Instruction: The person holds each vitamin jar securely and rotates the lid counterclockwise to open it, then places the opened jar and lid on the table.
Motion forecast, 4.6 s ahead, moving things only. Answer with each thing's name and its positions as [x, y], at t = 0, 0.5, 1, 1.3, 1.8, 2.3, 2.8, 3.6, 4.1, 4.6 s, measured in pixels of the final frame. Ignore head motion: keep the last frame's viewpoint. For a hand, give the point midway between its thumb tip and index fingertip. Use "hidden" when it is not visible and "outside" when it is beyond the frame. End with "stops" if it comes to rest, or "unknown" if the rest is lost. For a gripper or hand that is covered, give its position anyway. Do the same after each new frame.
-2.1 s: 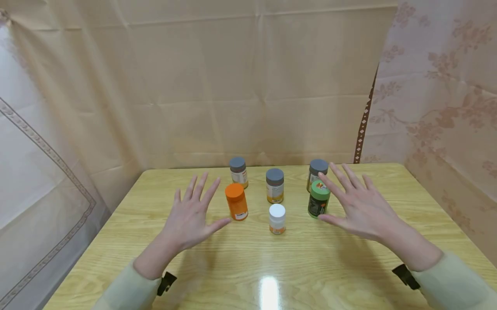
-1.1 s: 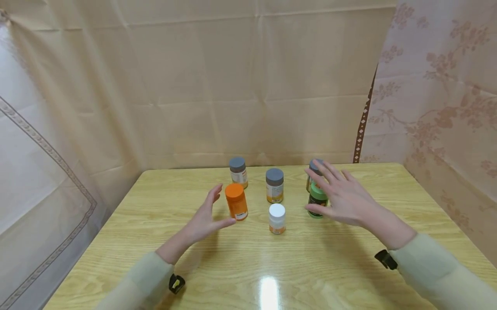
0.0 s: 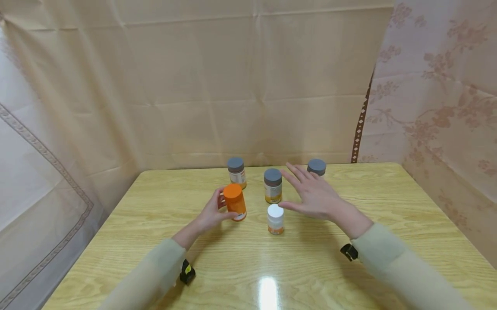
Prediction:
orange vitamin jar: [236, 208] [235, 209] [228, 211] [223, 209] [211, 211] [207, 211] [207, 212] [209, 213] stops
orange jar lid: [232, 191] [232, 192] [227, 192] [225, 192] [221, 195] [221, 197] [225, 201] [231, 203] stops
left hand: [235, 199] [237, 201] [230, 202] [227, 203] [218, 206] [215, 208] [215, 211] [220, 213] stops
right hand: [280, 186] [273, 185] [263, 182] [258, 183] [247, 186] [239, 190] [230, 197] [227, 204] stops

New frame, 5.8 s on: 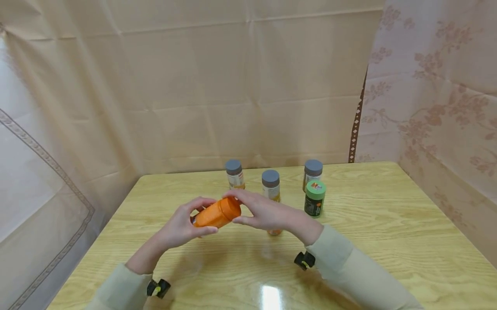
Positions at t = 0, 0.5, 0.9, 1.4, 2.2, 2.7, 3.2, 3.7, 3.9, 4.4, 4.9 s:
right hand: [229, 210] [227, 200] [228, 205] [228, 207] [228, 199] [228, 205] [227, 203] [226, 200] [226, 204] [226, 204] [226, 194]

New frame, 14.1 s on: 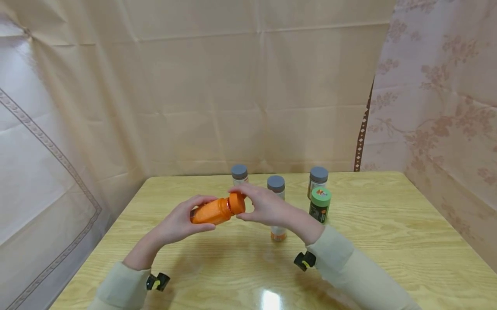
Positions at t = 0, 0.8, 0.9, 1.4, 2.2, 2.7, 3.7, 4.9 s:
orange vitamin jar: [210, 212] [199, 213] [197, 212] [190, 213] [183, 216] [186, 217] [186, 217] [185, 213]
orange jar lid: [238, 203] [233, 204] [232, 205] [222, 212] [206, 228] [202, 243] [204, 245] [207, 240]
left hand: [218, 214] [205, 215] [204, 214] [196, 214] [185, 213] [187, 213] [187, 213] [185, 190]
right hand: [234, 205] [231, 206] [229, 208] [220, 213] [204, 230] [201, 243] [207, 242] [239, 208]

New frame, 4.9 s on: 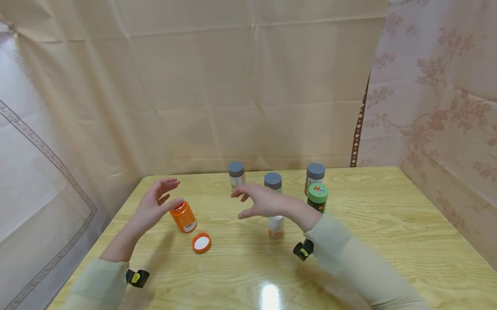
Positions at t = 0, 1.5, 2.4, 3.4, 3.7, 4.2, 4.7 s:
left hand: [181, 190] [229, 184] [230, 175] [239, 175] [240, 175] [239, 174] [241, 179]
right hand: [236, 207] [298, 186] [316, 196] [327, 199] [323, 195] [310, 185] [296, 179]

